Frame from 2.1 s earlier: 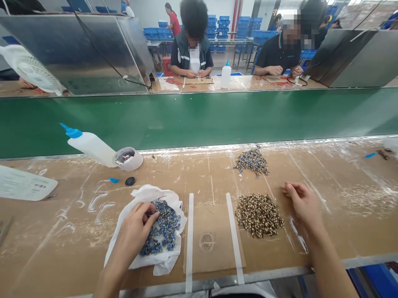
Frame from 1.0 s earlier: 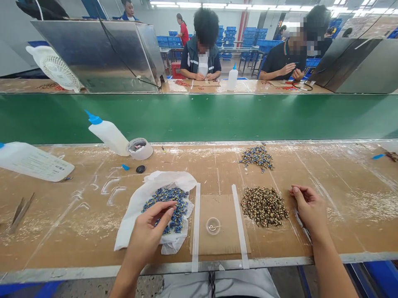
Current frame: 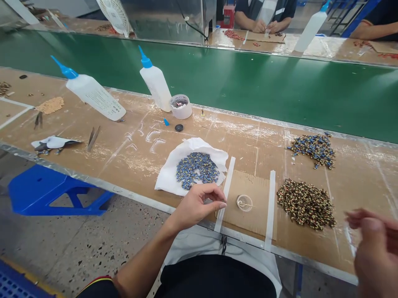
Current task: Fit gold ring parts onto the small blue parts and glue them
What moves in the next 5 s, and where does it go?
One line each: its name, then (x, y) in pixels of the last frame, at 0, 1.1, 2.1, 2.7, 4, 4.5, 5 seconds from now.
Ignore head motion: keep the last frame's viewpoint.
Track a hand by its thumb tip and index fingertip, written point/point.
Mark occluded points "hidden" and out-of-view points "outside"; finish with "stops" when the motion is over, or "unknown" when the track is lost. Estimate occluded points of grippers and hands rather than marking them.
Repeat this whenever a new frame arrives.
thin wooden glue stick: (246, 205) (239, 200) (256, 216) (250, 218) (248, 220) (244, 199) (245, 202)
small blue part: (226, 203) (235, 219) (242, 219) (243, 219) (241, 221) (236, 220) (224, 207)
left hand: (227, 205)/(226, 205) (238, 221)/(233, 223) (243, 223)/(242, 224) (244, 222)/(242, 224) (242, 223)/(241, 225) (235, 219)/(234, 221) (221, 205)/(222, 208)
right hand: (353, 219)/(350, 208) (245, 205)/(238, 205) (267, 215)/(265, 216) (259, 218)/(256, 216) (258, 220)/(256, 220) (252, 201)/(247, 196) (320, 181)/(316, 180)

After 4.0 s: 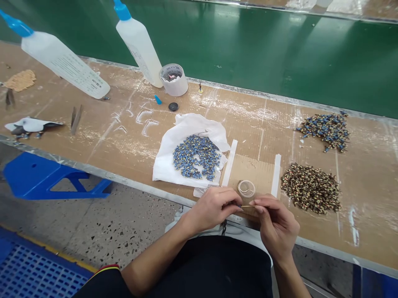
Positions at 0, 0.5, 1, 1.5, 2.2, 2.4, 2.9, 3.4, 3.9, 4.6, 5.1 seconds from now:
thin wooden glue stick: (248, 206) (245, 185) (247, 188) stops
small blue part: (241, 207) (235, 206) (223, 194) (206, 170) (256, 142) (255, 145) (249, 146) (250, 141) (257, 145) (257, 145) (253, 148)
gold ring part: hidden hidden hidden hidden hidden hidden (309, 162) (280, 146) (267, 143) (262, 143) (257, 147)
left hand: (242, 209)/(241, 210) (235, 205)/(233, 207) (220, 192)/(221, 195) (205, 171)/(205, 173) (253, 144)/(253, 148) (253, 148)/(254, 150) (245, 147)/(246, 150) (247, 144)/(249, 146) (257, 148)/(260, 147) (255, 148)/(258, 149) (251, 145)/(247, 154)
right hand: (258, 206)/(257, 207) (254, 188)/(248, 182) (330, 165)/(323, 164) (302, 162)/(299, 166) (302, 164)/(297, 169) (298, 163)/(295, 168) (319, 166)/(308, 161) (285, 147)/(280, 145) (270, 144)/(266, 145) (265, 144)/(262, 147) (258, 149)/(258, 154)

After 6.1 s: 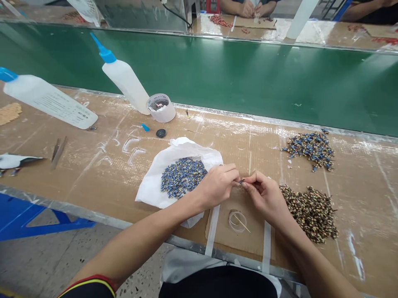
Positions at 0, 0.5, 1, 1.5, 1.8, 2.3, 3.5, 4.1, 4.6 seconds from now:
small blue part: (241, 180) (240, 175) (239, 177) (239, 177) (239, 172) (241, 173) (240, 177) (239, 177) (280, 156)
gold ring part: (243, 180) (243, 174) (242, 176) (242, 176) (243, 170) (244, 175) (242, 176) (241, 176) (285, 157)
left hand: (236, 179)/(236, 186) (236, 176)/(234, 182) (233, 176)/(234, 184) (232, 177)/(233, 185) (237, 174)/(233, 182) (241, 173)/(234, 184) (233, 176)/(233, 185) (230, 178)/(232, 184) (237, 172)/(239, 174)
right hand: (244, 183)/(245, 187) (244, 177)/(244, 177) (244, 177)/(243, 184) (243, 178)/(244, 185) (250, 176)/(244, 170) (245, 180)/(243, 175) (244, 178)/(244, 183) (242, 180)/(245, 186) (284, 162)/(284, 163)

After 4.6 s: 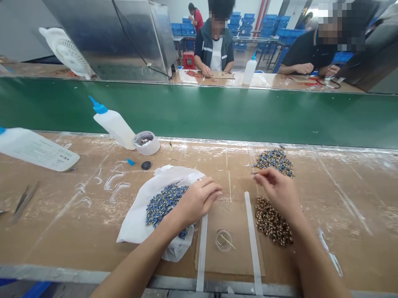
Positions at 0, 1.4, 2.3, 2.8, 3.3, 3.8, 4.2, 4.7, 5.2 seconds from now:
thin wooden glue stick: (227, 241) (227, 241) (227, 241) (227, 241) (227, 241) (228, 248) (226, 243) (228, 248) (243, 249)
small blue part: hidden (173, 226) (199, 257) (199, 247) (211, 268) (216, 270) (216, 268) (218, 276) (222, 266)
left hand: (219, 192)/(221, 193) (174, 227)/(170, 227) (200, 261)/(193, 259) (195, 249)/(202, 247) (210, 268)/(211, 267) (217, 272)/(216, 270) (216, 270)/(215, 268) (219, 279)/(219, 279) (221, 273)/(223, 272)

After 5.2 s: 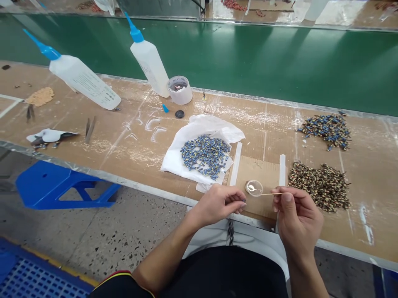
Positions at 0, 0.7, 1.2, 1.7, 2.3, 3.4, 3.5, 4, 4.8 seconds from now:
thin wooden glue stick: (267, 195) (258, 201) (257, 201) (253, 203) (265, 193) (256, 188) stops
small blue part: (245, 202) (247, 203) (247, 203) (246, 205) (244, 207) (241, 200) (240, 200) (247, 204) (268, 216)
gold ring part: hidden hidden hidden hidden hidden hidden hidden (320, 188) (277, 215)
left hand: (244, 206)/(245, 206) (247, 206)/(247, 208) (247, 206)/(247, 208) (246, 208)/(246, 210) (244, 209)/(245, 210) (239, 201)/(239, 204) (240, 201)/(240, 204) (247, 206)/(246, 207) (265, 218)/(267, 220)
right hand: (283, 195)/(279, 192) (268, 201)/(265, 198) (266, 203)/(263, 200) (263, 205)/(259, 204) (277, 197)/(275, 195) (316, 160)/(314, 158) (315, 157)/(313, 156) (321, 195)/(317, 184) (282, 223)/(278, 215)

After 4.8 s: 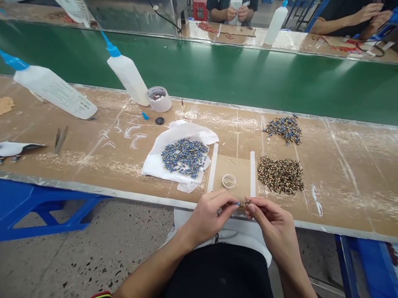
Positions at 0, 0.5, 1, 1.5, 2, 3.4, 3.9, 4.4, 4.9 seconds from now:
small blue part: (239, 204) (239, 207) (238, 212) (236, 217) (236, 211) (241, 230) (241, 253) (204, 227) (235, 214)
gold ring part: (246, 202) (243, 206) (242, 211) (240, 215) (241, 210) (245, 230) (245, 255) (211, 226) (240, 213)
left hand: (236, 205)/(238, 207) (235, 205)/(239, 210) (231, 208)/(234, 218) (230, 214)/(232, 227) (238, 216)/(239, 212) (240, 234)/(237, 238) (233, 252)/(230, 261) (201, 231)/(197, 248) (234, 212)/(233, 238)
right hand: (250, 208)/(247, 202) (245, 212)/(244, 212) (245, 217)/(248, 225) (242, 219)/(249, 232) (245, 216)/(245, 218) (248, 236)/(249, 243) (246, 261)/(249, 271) (216, 230)/(211, 217) (241, 219)/(240, 217)

